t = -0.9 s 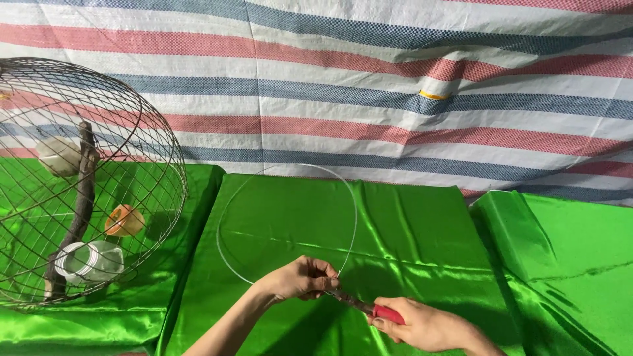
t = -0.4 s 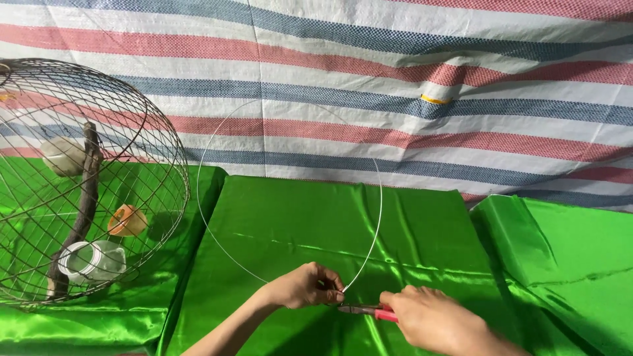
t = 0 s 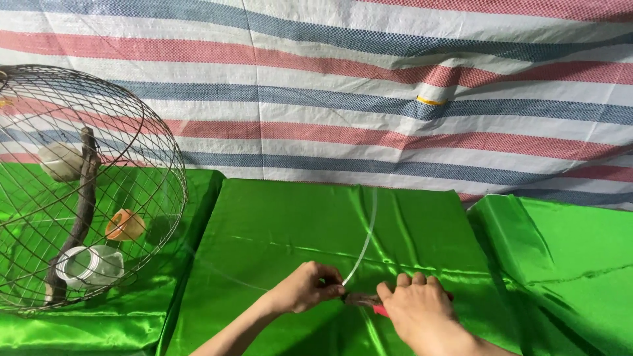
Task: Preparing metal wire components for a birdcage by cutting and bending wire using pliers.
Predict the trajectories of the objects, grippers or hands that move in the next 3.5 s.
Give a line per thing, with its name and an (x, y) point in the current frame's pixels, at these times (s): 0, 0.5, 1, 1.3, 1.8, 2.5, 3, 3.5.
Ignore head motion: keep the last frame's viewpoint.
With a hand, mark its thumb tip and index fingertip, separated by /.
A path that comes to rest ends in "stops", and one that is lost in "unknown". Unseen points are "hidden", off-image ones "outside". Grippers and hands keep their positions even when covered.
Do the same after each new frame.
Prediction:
thin silver wire loop: (279, 203) (266, 187) (236, 180) (234, 184) (223, 208) (236, 184) (250, 185) (253, 196)
red-handled cutting pliers: (384, 305) (393, 293) (395, 278) (391, 274) (380, 271) (381, 280) (384, 288) (375, 292)
left hand: (345, 293)/(342, 298) (350, 241)/(344, 248) (378, 228)/(371, 236) (373, 226)/(368, 234) (366, 224)/(362, 231) (368, 233)/(364, 241) (363, 241)/(355, 249) (361, 241)/(355, 248)
right hand: (404, 307)/(394, 298) (397, 305)/(370, 305) (408, 287)/(368, 278) (405, 286)/(364, 276) (393, 283)/(356, 272) (384, 290)/(362, 298) (383, 297)/(370, 306) (377, 303)/(359, 304)

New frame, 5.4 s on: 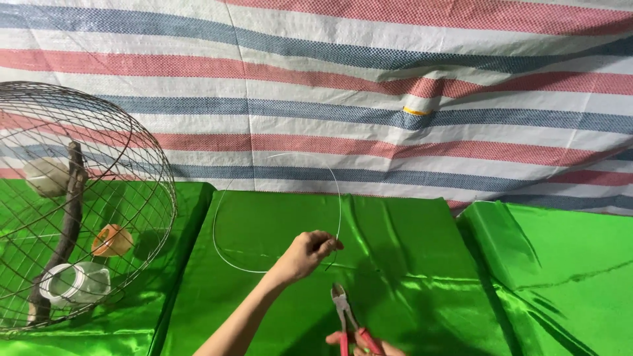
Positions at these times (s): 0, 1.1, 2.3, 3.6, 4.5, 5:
thin silver wire loop: (277, 213) (284, 204) (297, 220) (283, 210) (276, 188) (315, 207)
red-handled cutting pliers: (349, 329) (346, 279) (345, 289) (352, 292) (357, 311) (357, 311)
left hand: (333, 242)/(342, 247) (326, 272)/(321, 221) (323, 276)/(329, 265) (312, 266)/(320, 251) (331, 286)/(330, 268) (332, 299)/(336, 279)
right hand: (350, 343)/(332, 341) (342, 294)/(344, 257) (336, 299)/(344, 256) (339, 310)/(334, 299) (345, 298)/(335, 253) (343, 295)/(335, 281)

